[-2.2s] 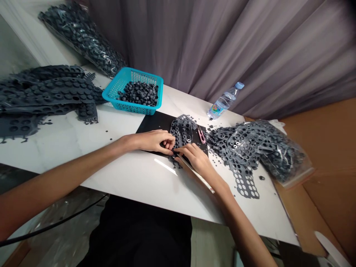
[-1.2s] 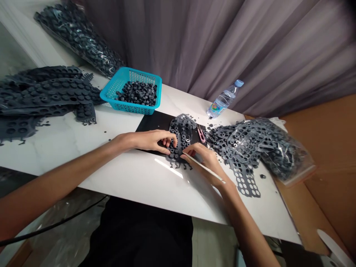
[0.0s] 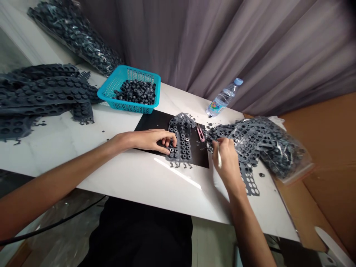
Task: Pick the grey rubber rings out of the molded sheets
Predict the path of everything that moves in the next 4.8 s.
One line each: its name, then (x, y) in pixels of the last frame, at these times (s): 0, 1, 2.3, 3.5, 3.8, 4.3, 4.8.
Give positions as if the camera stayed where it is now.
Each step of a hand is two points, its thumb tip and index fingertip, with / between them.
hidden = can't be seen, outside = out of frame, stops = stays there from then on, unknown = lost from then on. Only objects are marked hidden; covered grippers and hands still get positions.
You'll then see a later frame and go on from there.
thin white stick tool: (219, 157) (200, 172) (200, 172) (204, 169) (200, 171) (199, 175) (197, 175)
right hand: (212, 142)/(213, 139) (176, 162)/(177, 159) (178, 161)/(179, 158) (185, 154)/(184, 152) (177, 161)/(179, 158) (176, 160)/(178, 156) (176, 159)/(175, 154)

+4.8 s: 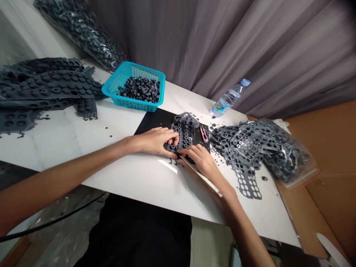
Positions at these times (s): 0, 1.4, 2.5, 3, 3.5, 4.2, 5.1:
thin white stick tool: (201, 176) (202, 175) (200, 181) (218, 164) (211, 163) (199, 175) (200, 177)
left hand: (177, 157)/(174, 146) (178, 157)/(174, 146) (178, 157)/(174, 146) (177, 156)/(174, 146) (172, 157)/(175, 146) (173, 156)/(168, 151) (174, 157)/(168, 151)
right hand: (180, 159)/(179, 153) (181, 157)/(182, 153) (180, 155)/(179, 151) (209, 144)/(208, 141) (204, 147)/(205, 140) (177, 160)/(178, 158) (177, 160)/(180, 159)

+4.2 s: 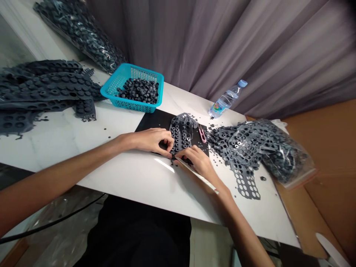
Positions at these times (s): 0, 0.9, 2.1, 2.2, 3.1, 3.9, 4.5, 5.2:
thin white stick tool: (197, 176) (199, 177) (197, 177) (197, 177) (206, 169) (197, 178) (194, 177) (205, 170)
left hand: (172, 156)/(167, 152) (172, 157)/(167, 151) (172, 158)/(167, 151) (172, 158)/(167, 151) (173, 159)/(167, 152) (172, 158)/(168, 152) (174, 159)/(167, 152) (179, 149)/(172, 143)
right hand: (175, 161)/(176, 159) (176, 160)/(178, 159) (176, 160)/(177, 157) (175, 160)/(178, 158) (191, 147)/(191, 141) (175, 161)/(175, 155) (186, 150)/(187, 144) (196, 149)/(193, 149)

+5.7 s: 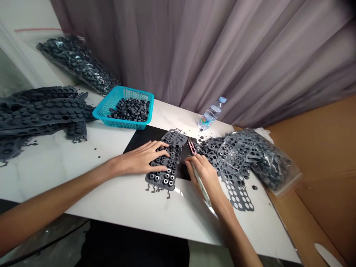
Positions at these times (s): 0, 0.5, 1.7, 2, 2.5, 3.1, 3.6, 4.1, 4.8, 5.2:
grey molded rubber ring sheet: (167, 160) (162, 171) (162, 170) (161, 167) (161, 166) (162, 165) (160, 170) (162, 166) (161, 169) (166, 168)
thin white stick tool: (201, 185) (201, 185) (196, 152) (191, 151) (179, 147) (178, 149) (175, 161) (186, 145) (177, 153) (183, 146)
left hand: (166, 170)/(169, 158) (167, 155)/(167, 155) (170, 146)/(169, 140) (158, 145)/(161, 137) (156, 145)/(158, 137) (157, 144)/(156, 141) (157, 145)/(156, 141) (157, 143)/(159, 137) (160, 139)/(158, 138) (160, 140)/(159, 138)
right hand: (187, 163)/(185, 164) (189, 163)/(186, 166) (180, 143)/(180, 145) (174, 143)/(175, 144) (163, 141)/(164, 141) (161, 144)/(162, 143) (161, 143)/(159, 141) (175, 135)/(174, 131) (162, 142)/(160, 140) (180, 132)/(180, 131)

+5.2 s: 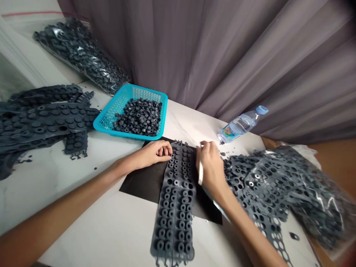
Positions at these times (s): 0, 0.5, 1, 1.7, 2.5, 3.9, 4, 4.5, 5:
thin white stick tool: (200, 168) (204, 172) (200, 176) (200, 182) (202, 170) (202, 166) (200, 166) (198, 174) (211, 159)
left hand: (172, 157)/(171, 154) (171, 159)/(175, 156) (171, 159)/(175, 155) (172, 158)/(175, 156) (171, 160)/(175, 153) (172, 161)/(178, 148) stops
right hand: (198, 149)/(198, 146) (181, 164)/(181, 162) (180, 164)/(178, 158) (179, 161)/(178, 157) (181, 163)/(181, 159) (181, 157)/(182, 154) (181, 159)/(182, 155) (180, 156)/(178, 152) (204, 144)/(204, 139)

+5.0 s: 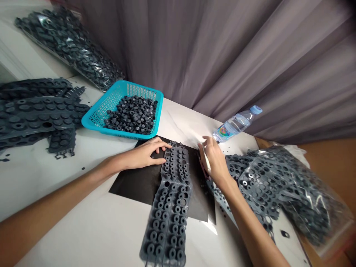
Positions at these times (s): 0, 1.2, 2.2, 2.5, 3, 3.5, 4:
thin white stick tool: (206, 159) (200, 168) (209, 166) (205, 168) (200, 173) (207, 170) (206, 170)
left hand: (167, 159)/(172, 149) (182, 165)/(182, 148) (181, 163)/(179, 154) stops
right hand: (199, 143)/(199, 139) (183, 155)/(181, 148) (187, 159)/(187, 157) (184, 161)/(185, 158) (189, 151)/(186, 147) (185, 161)/(186, 159) (185, 160)/(186, 157)

